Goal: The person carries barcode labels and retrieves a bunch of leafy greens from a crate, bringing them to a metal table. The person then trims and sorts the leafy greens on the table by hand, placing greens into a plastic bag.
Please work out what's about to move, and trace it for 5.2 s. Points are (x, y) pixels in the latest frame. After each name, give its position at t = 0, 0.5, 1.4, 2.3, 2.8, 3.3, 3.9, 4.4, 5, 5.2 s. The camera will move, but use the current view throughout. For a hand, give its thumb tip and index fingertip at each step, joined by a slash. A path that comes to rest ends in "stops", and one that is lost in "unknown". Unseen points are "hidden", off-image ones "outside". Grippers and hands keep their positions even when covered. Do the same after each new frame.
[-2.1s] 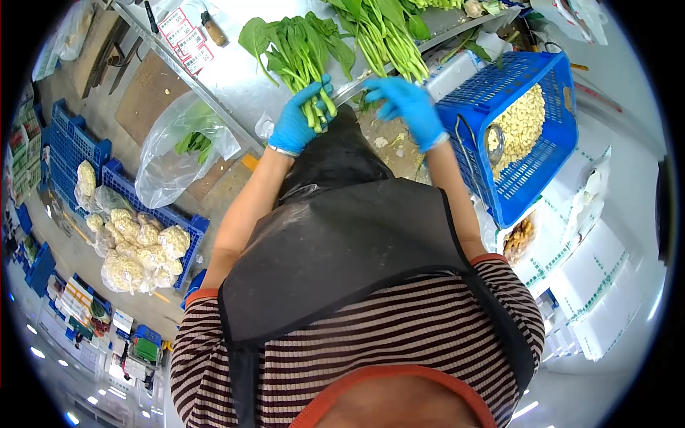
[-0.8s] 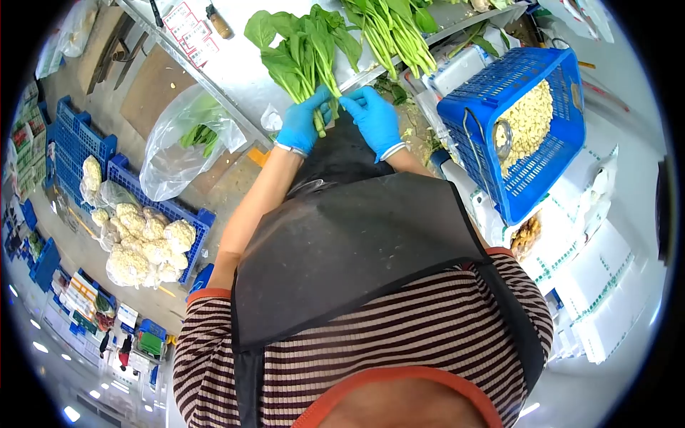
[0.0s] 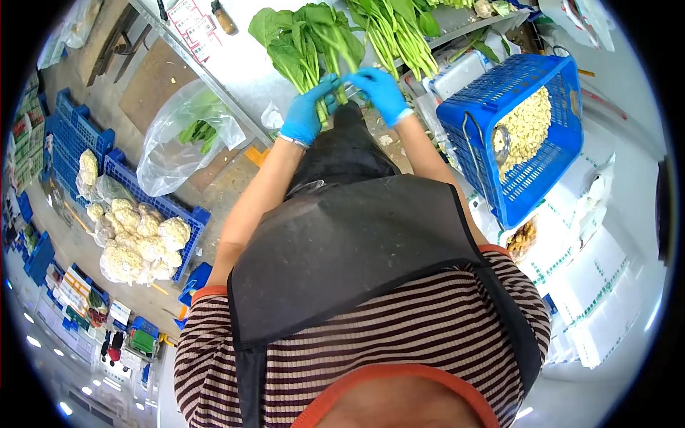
bunch of leafy greens: (308, 53) (328, 55) (315, 55) (271, 12) outside (323, 57) (213, 71) (208, 88) (246, 65) (280, 58)
loose green leaves: (264, 26) (265, 25) hidden hidden (276, 23) (276, 23) (276, 23) (273, 24) (479, 43) (484, 54)
left hand: (328, 83)/(335, 78) (346, 82)/(359, 83) (329, 76)/(342, 72) (247, 28)/(250, 24) (235, 14)/(246, 9) (339, 88)/(352, 78) (254, 82)/(257, 65) (247, 107)/(245, 87) (276, 87)/(283, 68) (304, 79)/(311, 65)
right hand: (353, 82)/(353, 79) (360, 102)/(356, 100) (340, 89)/(341, 93) (341, 120)/(347, 115) (398, 90)/(365, 79) (363, 104)/(345, 116) (421, 59)/(417, 39) (269, 48)/(303, 11) (471, 58)/(486, 51) (425, 64)/(435, 54)

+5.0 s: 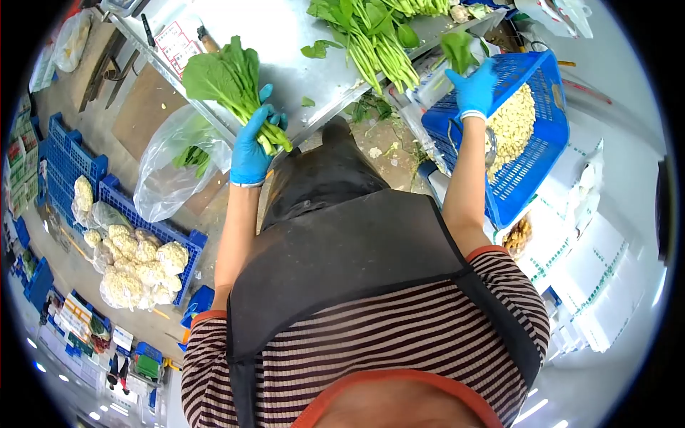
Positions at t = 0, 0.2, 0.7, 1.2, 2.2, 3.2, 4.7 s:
bunch of leafy greens: (236, 91) (268, 82) (289, 95) (293, 76) (293, 78) (191, 117) (297, 76)
curved knife with wooden handle: (205, 37) (205, 37) (205, 37) (205, 37) (205, 37) (205, 37) (370, 111)
left hand: (266, 111)/(271, 92) (292, 101)/(298, 86) (310, 109)/(318, 98) (323, 93)/(326, 81) (315, 92)/(321, 82) (223, 131)/(228, 114) (319, 78)/(325, 74)
right hand: (451, 66)/(465, 58) (407, 76)/(416, 66) (368, 106)/(353, 107) (412, 80)/(404, 70) (346, 102)/(343, 102) (280, 49)/(284, 37) (365, 123)/(366, 107)

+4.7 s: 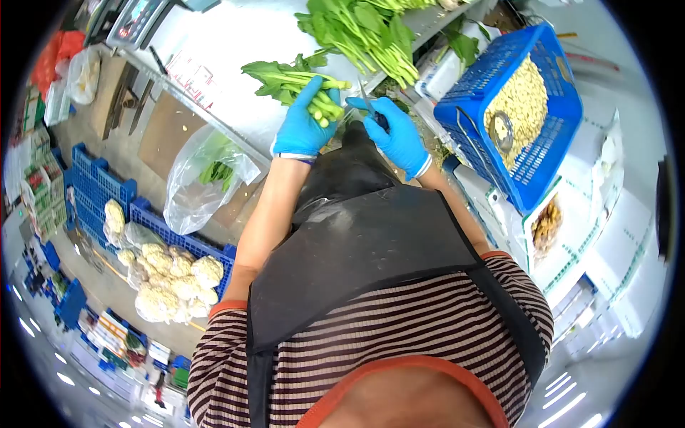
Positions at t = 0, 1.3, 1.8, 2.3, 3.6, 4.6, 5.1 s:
bunch of leafy greens: (296, 86) (287, 97) (292, 87) (284, 87) (309, 81) (313, 87) (332, 85)
curved knife with wooden handle: (369, 108) hidden (422, 84) (359, 61) (402, 124) (393, 89) (381, 91)
leafy green stalk: hidden hidden hidden hidden (379, 55) (349, 74) (351, 83)
left hand: (316, 85)/(322, 80) (312, 107)/(310, 92) (315, 99)/(316, 83) (312, 102)/(309, 85) (335, 98)/(336, 82) (340, 100)/(346, 93) (360, 111)/(365, 107)
right hand: (365, 120)/(365, 105) (350, 63)/(352, 63) (412, 79)/(399, 79) (354, 70)/(364, 56) (406, 98)/(389, 99) (369, 90)/(368, 92) (361, 94)/(362, 94)

